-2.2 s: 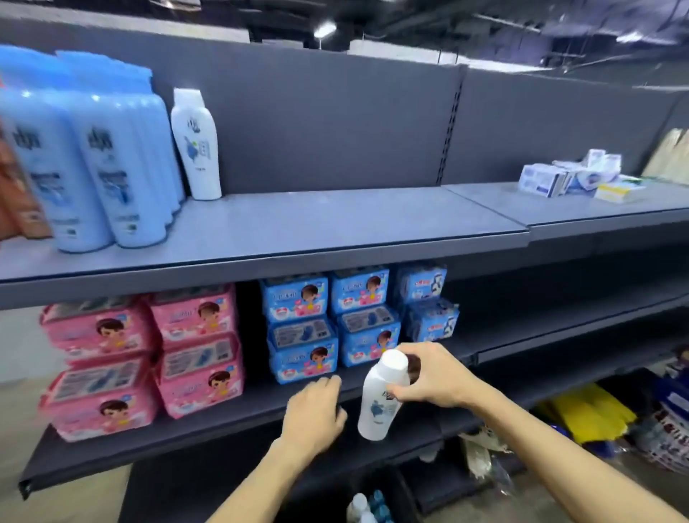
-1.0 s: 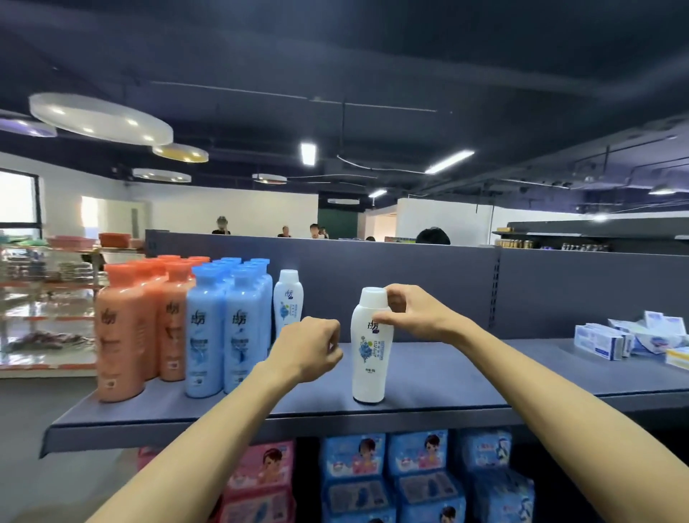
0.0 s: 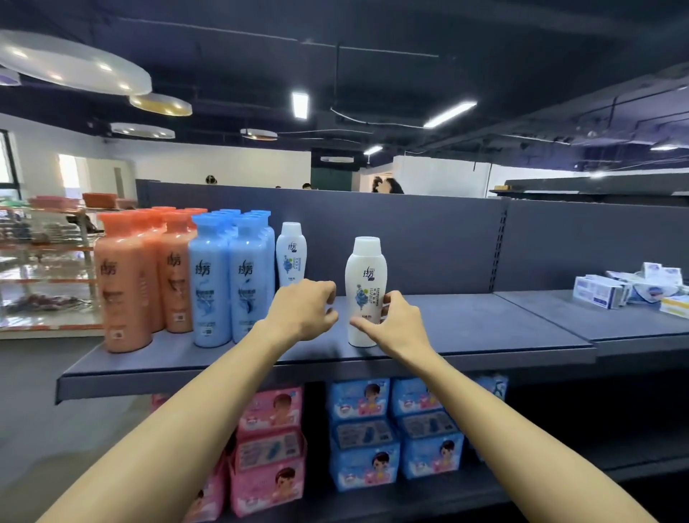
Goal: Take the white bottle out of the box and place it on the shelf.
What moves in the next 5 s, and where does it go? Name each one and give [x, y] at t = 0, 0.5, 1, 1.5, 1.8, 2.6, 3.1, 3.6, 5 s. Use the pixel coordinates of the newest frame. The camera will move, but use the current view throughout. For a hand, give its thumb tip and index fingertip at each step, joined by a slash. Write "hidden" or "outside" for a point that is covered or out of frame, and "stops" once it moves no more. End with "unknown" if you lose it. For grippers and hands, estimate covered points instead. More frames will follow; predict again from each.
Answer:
white bottle with blue label: [366, 291] [359, 288] [344, 278] [330, 268] [326, 263] [324, 261] [321, 268] stops
left hand: [333, 304]/[328, 297] [299, 310]/[294, 309] [302, 311]/[298, 311] [298, 302]/[300, 300] [298, 299]/[304, 296] [308, 302]/[309, 296] [316, 300]/[313, 297] [369, 302]/[363, 299] outside
right hand: [352, 320]/[379, 307] [343, 317]/[373, 308] [330, 305]/[357, 295] [316, 292]/[341, 282] [313, 286]/[337, 277] [309, 286]/[335, 277] [338, 285]/[360, 272] [394, 288]/[407, 280] outside

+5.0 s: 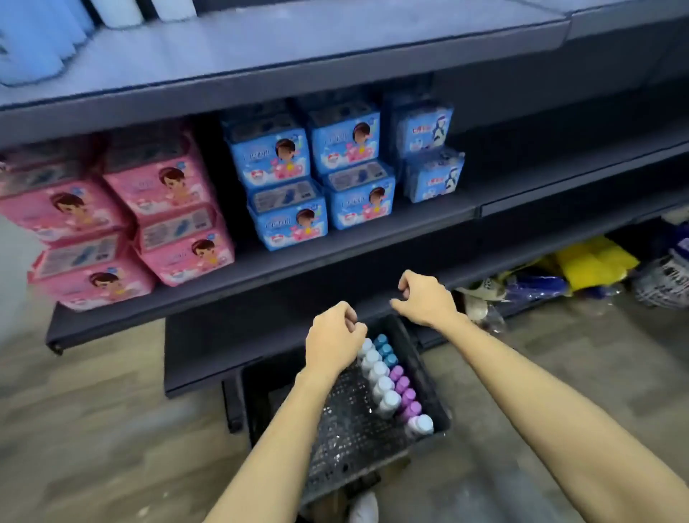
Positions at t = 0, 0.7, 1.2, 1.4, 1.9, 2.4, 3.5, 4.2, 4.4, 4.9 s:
white bottle with blue label: [389, 403] [389, 403] [389, 403] [384, 405] [383, 408] [372, 387] [348, 218] outside outside outside
left hand: [359, 326]/[358, 323] [364, 402]/[364, 399] [355, 416]/[355, 411] [356, 416]/[355, 410] [352, 402]/[351, 398] [348, 393]/[348, 388] [315, 232]/[313, 227] [133, 6]/[131, 6] outside outside
right hand: [391, 300]/[402, 291] [393, 401]/[401, 387] [399, 404]/[392, 388] [396, 405]/[391, 394] [391, 408]/[391, 403] [377, 392]/[379, 379] [344, 202]/[348, 186] outside outside outside

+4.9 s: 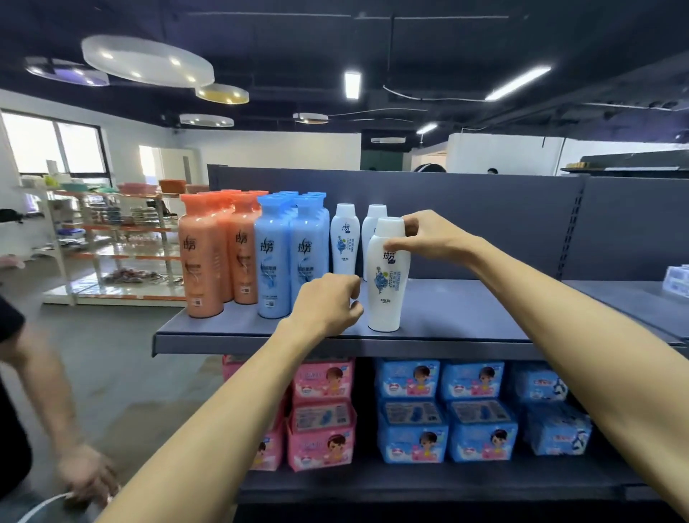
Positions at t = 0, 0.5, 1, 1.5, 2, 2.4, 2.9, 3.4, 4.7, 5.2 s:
white bottle with blue label: [386, 274] [387, 275] [386, 271] [376, 266] [360, 255] [353, 248] [347, 243] [345, 243] [341, 255] [341, 255]
left hand: [354, 297]/[353, 296] [358, 298]/[354, 296] [354, 299]/[346, 296] [346, 298]/[338, 294] [340, 291]/[335, 289] [341, 290]/[337, 291] [341, 291]/[337, 291] [342, 290]/[337, 290] [393, 306]/[386, 300] [493, 376]/[482, 370]
right hand: [384, 244]/[386, 245] [381, 274]/[396, 254] [364, 308]/[404, 292] [361, 302]/[391, 287] [345, 287]/[373, 274] [340, 277]/[365, 265] [335, 273]/[359, 261] [332, 273]/[358, 261] [404, 295]/[417, 281] [512, 378]/[523, 371]

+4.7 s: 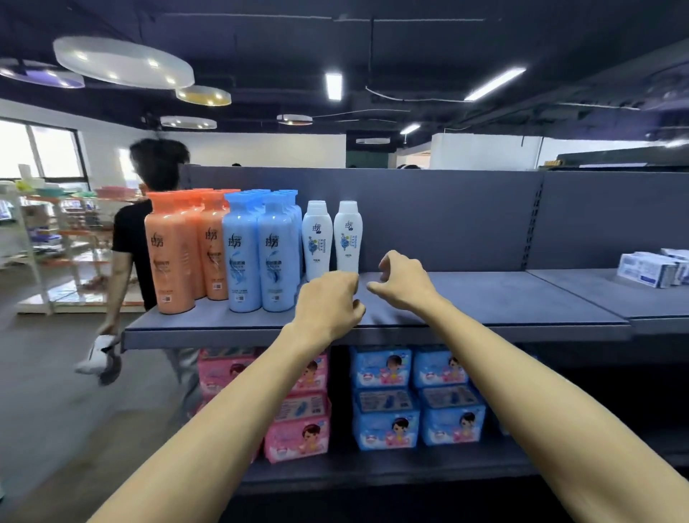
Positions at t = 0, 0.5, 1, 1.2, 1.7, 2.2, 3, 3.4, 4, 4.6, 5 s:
white bottle with blue label: hidden hidden outside outside outside outside outside outside [470, 465] [442, 324] [392, 262]
left hand: [357, 294]/[350, 289] [450, 357]/[441, 351] outside outside outside outside outside outside [431, 467]/[428, 461] [393, 328]/[387, 325] [364, 270]/[357, 273]
right hand: [370, 284]/[383, 271] [470, 358]/[480, 351] [495, 519]/[505, 511] outside outside outside outside outside [470, 455]/[473, 427] [437, 282]/[441, 261] [385, 221]/[388, 203]

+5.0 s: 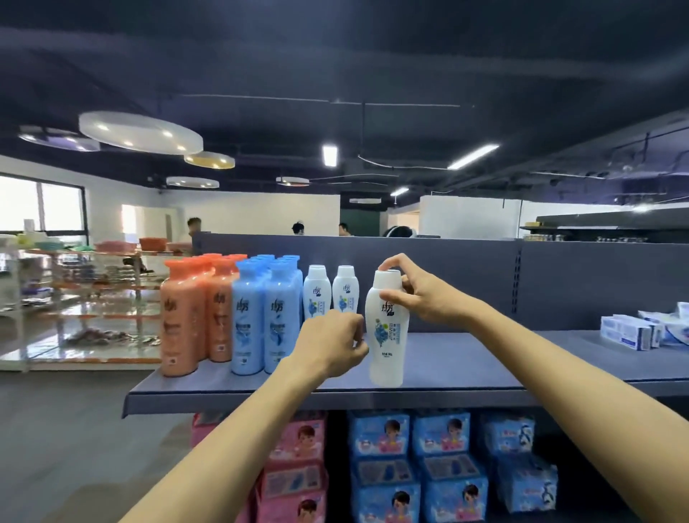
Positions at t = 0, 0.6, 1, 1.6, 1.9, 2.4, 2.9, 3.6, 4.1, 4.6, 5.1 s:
white bottle with blue label: [386, 329] [361, 330] [362, 329] [362, 326] [361, 323] [355, 314] [348, 305] [346, 300] [343, 306] stops
left hand: [361, 336]/[355, 339] [330, 340]/[326, 340] [334, 346]/[330, 346] [333, 355]/[327, 356] [328, 356]/[322, 358] [324, 346]/[319, 347] [332, 339]/[329, 339] [335, 335]/[331, 336] [327, 339]/[324, 338] [374, 345]/[371, 344] [441, 471]/[436, 468]
right hand: [380, 292]/[382, 275] [355, 294]/[358, 281] [356, 315]/[367, 270] [347, 364]/[376, 346] [347, 362]/[373, 345] [342, 349]/[366, 333] [338, 334]/[358, 322] [335, 331]/[354, 320] [335, 342]/[361, 325] [386, 334]/[402, 319] [466, 411]/[476, 401]

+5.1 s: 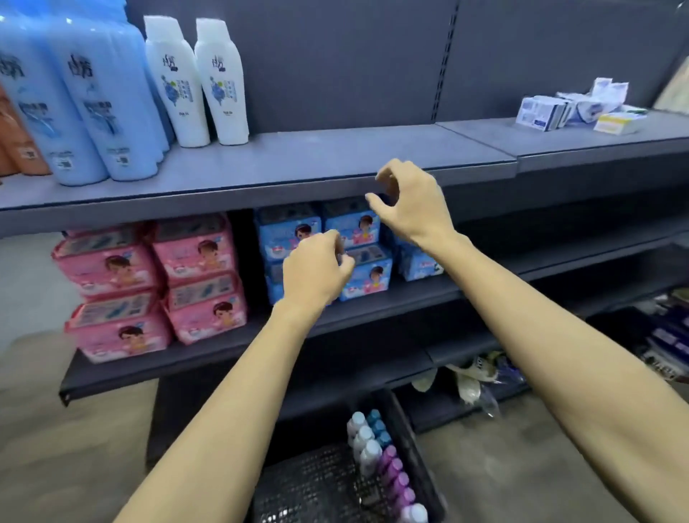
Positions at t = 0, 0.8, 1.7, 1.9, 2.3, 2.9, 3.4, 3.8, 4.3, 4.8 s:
white bottle with blue label: [369, 457] [369, 457] [366, 454] [366, 460] [363, 446] [359, 357] [338, 255] [276, 125] [216, 101] [215, 100]
left hand: [343, 255]/[339, 254] [369, 455]/[369, 452] [360, 472]/[358, 467] [359, 469]/[358, 465] [354, 465]/[353, 462] [340, 380]/[340, 377] [305, 271]/[305, 270] [238, 158]/[235, 160] [175, 123]/[174, 126] [187, 123]/[182, 126]
right hand: [370, 195]/[382, 184] [388, 441]/[395, 427] [373, 456]/[371, 437] [375, 465]/[368, 449] [362, 453]/[367, 438] [360, 358]/[361, 341] [335, 242]/[342, 224] [270, 97]/[284, 71] [204, 63]/[218, 43] [203, 121]/[238, 76]

